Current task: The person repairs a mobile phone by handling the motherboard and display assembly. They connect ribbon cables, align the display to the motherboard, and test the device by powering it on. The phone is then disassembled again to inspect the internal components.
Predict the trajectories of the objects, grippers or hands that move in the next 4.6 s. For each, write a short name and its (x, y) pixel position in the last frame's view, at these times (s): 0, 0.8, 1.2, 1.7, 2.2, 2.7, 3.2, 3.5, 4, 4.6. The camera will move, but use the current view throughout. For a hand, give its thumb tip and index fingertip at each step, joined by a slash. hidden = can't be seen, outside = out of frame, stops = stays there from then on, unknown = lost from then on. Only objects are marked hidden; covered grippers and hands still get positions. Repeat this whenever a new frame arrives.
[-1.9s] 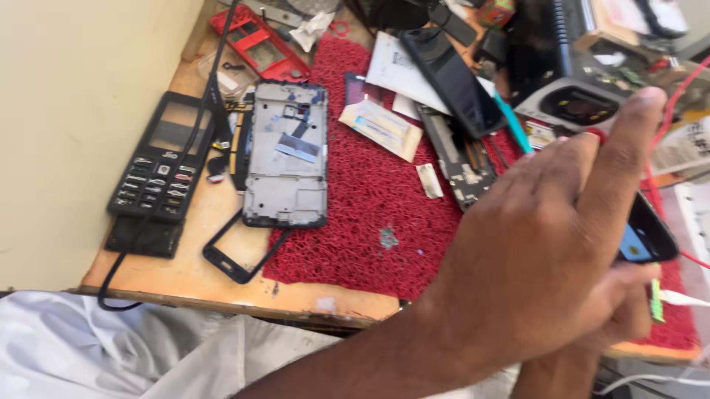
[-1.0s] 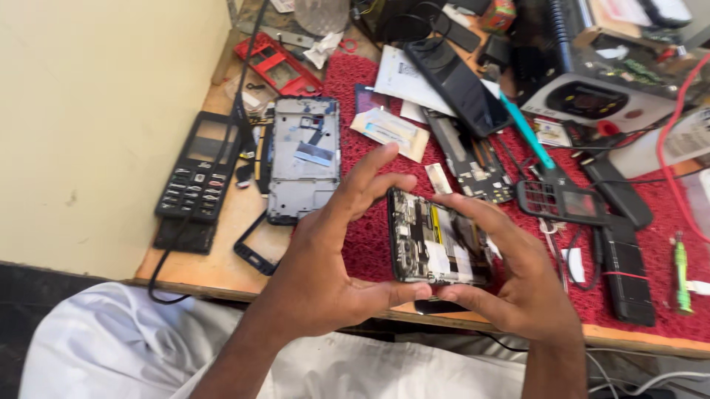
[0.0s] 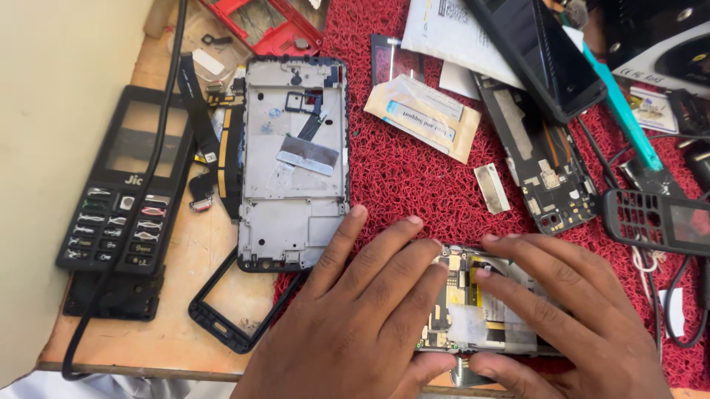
opened smartphone with exposed motherboard and battery: (488, 303) (485, 298) (485, 294) (485, 295) (481, 293) (479, 290) (477, 289) (475, 289) (473, 290) (490, 293)
left hand: (456, 378)/(432, 266) (451, 373)/(432, 270) (450, 367)/(435, 261) (453, 361)/(455, 255) (441, 357)/(445, 259) (441, 355)/(447, 252) (443, 355)/(447, 249) (440, 353)/(451, 249) (447, 349)/(444, 258) (444, 350)/(439, 255)
right hand: (468, 365)/(482, 272) (459, 359)/(483, 267) (463, 354)/(475, 264) (470, 348)/(511, 279) (461, 347)/(494, 272) (440, 367)/(475, 257) (437, 372)/(474, 260) (435, 374)/(475, 259) (434, 371)/(476, 256) (519, 365)/(553, 272)

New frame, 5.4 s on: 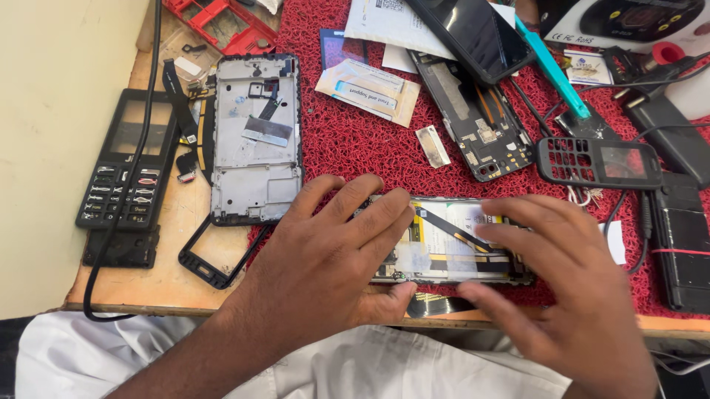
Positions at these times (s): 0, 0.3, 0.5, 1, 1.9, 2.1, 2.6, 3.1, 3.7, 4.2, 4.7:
left hand: (411, 292)/(397, 213) (410, 297)/(401, 211) (414, 300)/(404, 208) (421, 295)/(411, 201) (413, 294)/(403, 202) (414, 295)/(405, 201) (420, 294)/(401, 188) (424, 297)/(410, 168) (423, 301)/(410, 170) (421, 300)/(408, 176) (421, 301)/(409, 179)
right hand: (463, 289)/(481, 227) (428, 256)/(433, 209) (433, 243)/(429, 210) (437, 239)/(432, 208) (437, 236)/(436, 210) (444, 231)/(433, 201) (451, 227)/(427, 202) (452, 233)/(428, 204) (457, 233)/(433, 203) (450, 230)/(433, 203) (449, 245)/(428, 204)

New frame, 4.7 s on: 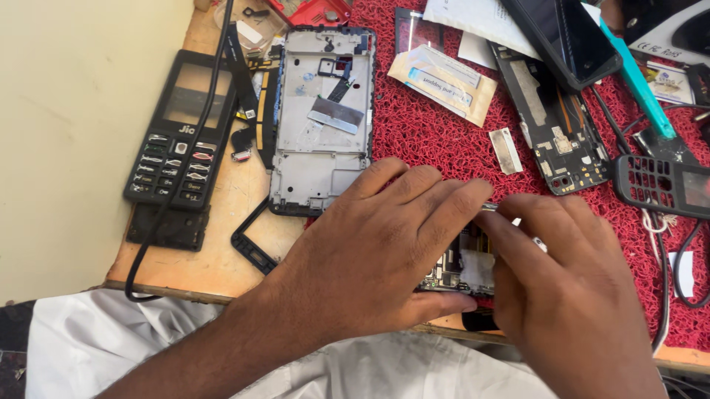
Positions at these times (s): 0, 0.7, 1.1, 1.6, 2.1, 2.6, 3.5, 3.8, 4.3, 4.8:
opened smartphone with exposed motherboard and battery: (497, 249) (502, 252) (503, 252) (508, 255) (506, 254) (505, 254) (507, 256) (507, 256) (513, 259) (513, 260)
left hand: (470, 317)/(476, 186) (465, 317)/(470, 195) (467, 319)/(467, 200) (466, 317)/(465, 202) (470, 319)/(452, 220) (462, 316)/(453, 218) (466, 317)/(455, 212) (466, 316)/(452, 213) (458, 316)/(449, 212) (458, 315)/(445, 211)
right hand: (501, 259)/(486, 214) (503, 258)/(480, 215) (512, 254)/(484, 214) (505, 276)/(478, 215) (526, 235)/(486, 208) (502, 252)/(480, 215) (510, 247)/(485, 215) (503, 250)/(480, 217) (486, 241)/(474, 222) (489, 238)/(474, 225)

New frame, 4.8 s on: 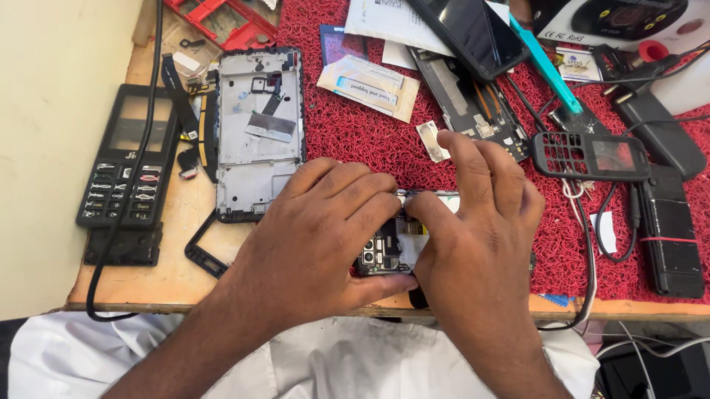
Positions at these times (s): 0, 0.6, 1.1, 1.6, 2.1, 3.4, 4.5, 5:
left hand: (411, 292)/(388, 200) (413, 294)/(389, 201) (414, 318)/(382, 195) (399, 325)/(380, 227) outside/(350, 343) (364, 361)/(367, 354) (365, 356)/(368, 349) (360, 355)/(363, 350)
right hand: (434, 221)/(418, 210) (435, 223)/(420, 212) (436, 217)/(419, 212) (428, 214)/(416, 214) (431, 201)/(417, 202) (435, 166)/(417, 151) (442, 165)/(416, 153) (437, 169)/(409, 156)

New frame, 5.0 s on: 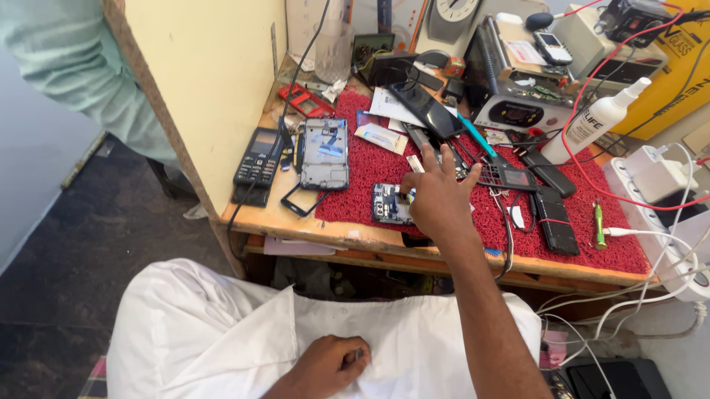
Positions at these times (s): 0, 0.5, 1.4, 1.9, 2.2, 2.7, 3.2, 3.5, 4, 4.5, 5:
left hand: (364, 363)/(366, 362) (361, 363)/(361, 365) (363, 372)/(361, 371) (386, 228)/(384, 217) (394, 216)/(390, 203) (397, 230)/(390, 211) (400, 230)/(392, 213) (397, 226)/(390, 210) stops
right hand: (422, 205)/(404, 196) (421, 210)/(404, 199) (576, 203)/(515, 149) (519, 237)/(523, 230) (458, 223)/(465, 215) (409, 234)/(414, 214) (409, 232)/(412, 209) (408, 231)/(410, 209) (435, 234)/(410, 210) (442, 235)/(411, 215) (429, 219)/(406, 209)

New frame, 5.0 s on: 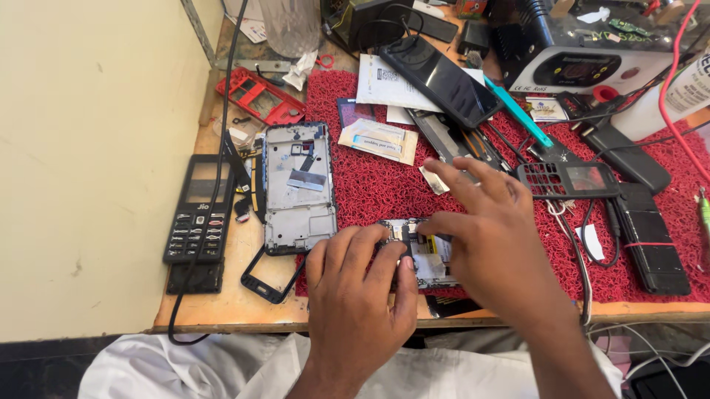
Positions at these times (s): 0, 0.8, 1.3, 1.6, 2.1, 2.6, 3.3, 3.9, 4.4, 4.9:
opened smartphone with exposed motherboard and battery: (442, 252) (446, 251) (447, 251) (446, 251) (449, 250) (456, 248) stops
left hand: (407, 264)/(397, 244) (411, 266)/(399, 241) (433, 271)/(411, 226) (452, 293)/(412, 227) (449, 296)/(415, 226) (429, 298)/(410, 220) (462, 290)/(412, 218) (434, 275)/(394, 206) (430, 272)/(398, 207) (397, 264)/(396, 216)
right hand: (455, 236)/(422, 226) (441, 245)/(432, 228) (445, 246)/(430, 230) (455, 255)/(435, 235) (445, 240)/(435, 222) (421, 268)/(422, 223) (535, 239)/(549, 202) (460, 252)/(437, 213) (440, 261)/(423, 218) (425, 256)/(421, 234)

